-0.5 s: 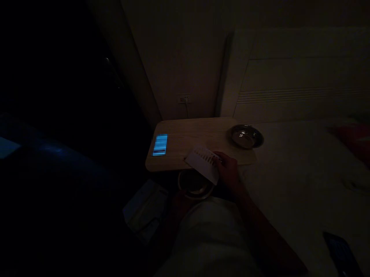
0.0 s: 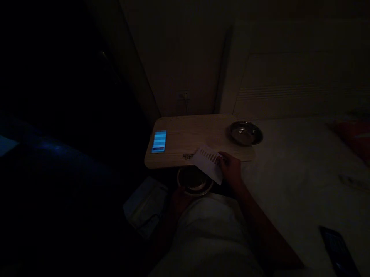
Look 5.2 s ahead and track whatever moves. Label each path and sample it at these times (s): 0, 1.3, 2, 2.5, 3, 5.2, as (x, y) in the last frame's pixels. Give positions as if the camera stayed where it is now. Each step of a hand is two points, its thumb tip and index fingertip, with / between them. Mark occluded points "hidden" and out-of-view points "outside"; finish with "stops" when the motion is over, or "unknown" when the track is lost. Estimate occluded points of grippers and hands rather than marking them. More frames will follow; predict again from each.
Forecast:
white slotted scraper: (208, 162) (215, 155) (213, 155) (209, 158) (209, 159) (219, 151)
right hand: (218, 157)/(215, 153) (226, 151)/(224, 148) (223, 152)/(220, 148) (219, 152)/(215, 148) (220, 154)/(217, 151) (230, 147)/(229, 144)

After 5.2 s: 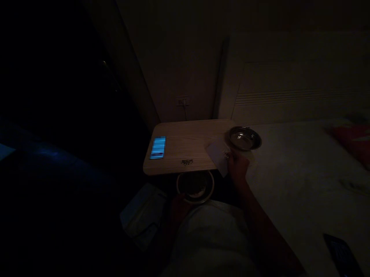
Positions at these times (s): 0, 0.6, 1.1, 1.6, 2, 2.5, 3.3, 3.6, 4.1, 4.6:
white slotted scraper: (219, 156) (203, 157) (204, 160) (206, 162) (206, 163) (205, 163) (206, 166) (207, 167) (209, 165) (209, 164)
right hand: (229, 152)/(229, 149) (213, 157)/(208, 153) (217, 161)/(210, 156) (218, 162)/(212, 158) (216, 163)/(210, 159) (217, 163)/(210, 160) (220, 164)/(214, 162) (217, 162)/(213, 158) (220, 160)/(218, 157) (220, 160)/(218, 157)

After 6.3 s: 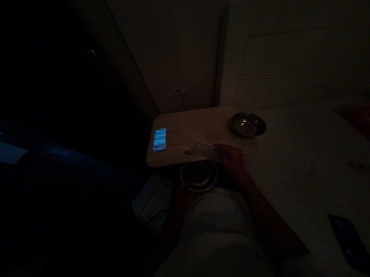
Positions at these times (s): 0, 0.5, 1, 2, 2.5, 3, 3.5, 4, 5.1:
white slotted scraper: (206, 151) (207, 151) (206, 149) (207, 149) (207, 152) (205, 154) (215, 147) (213, 152) (197, 153)
right hand: (217, 150)/(212, 147) (217, 150)/(212, 147) (217, 147)/(211, 144) (217, 148)/(212, 146) (217, 150)/(211, 148) (216, 151)/(210, 148) (226, 146)/(223, 142) (223, 149)/(221, 145) (206, 148)/(202, 145)

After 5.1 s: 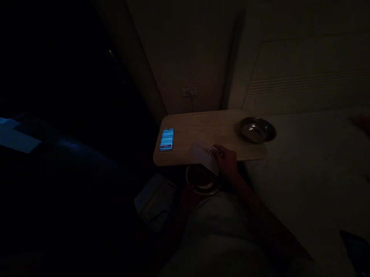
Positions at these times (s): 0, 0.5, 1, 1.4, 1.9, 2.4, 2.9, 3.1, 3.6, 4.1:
white slotted scraper: (204, 155) (210, 151) (210, 148) (205, 151) (210, 143) (218, 149) (222, 153) (222, 153) stops
right hand: (213, 150)/(210, 147) (220, 145)/(219, 143) (221, 144)/(220, 143) (215, 147)/(213, 146) (221, 139)/(219, 138) (228, 146)/(225, 143) (232, 151)/(229, 148) stops

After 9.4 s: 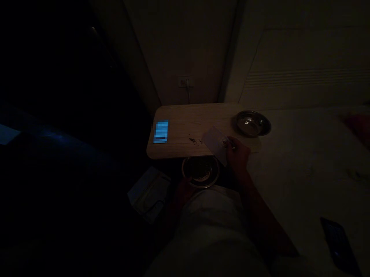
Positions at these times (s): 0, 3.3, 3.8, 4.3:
white slotted scraper: (216, 144) (214, 146) (221, 144) (227, 143)
right hand: (227, 141)/(225, 138) (227, 145)/(225, 140) (232, 143)/(231, 138) (240, 141)/(239, 137)

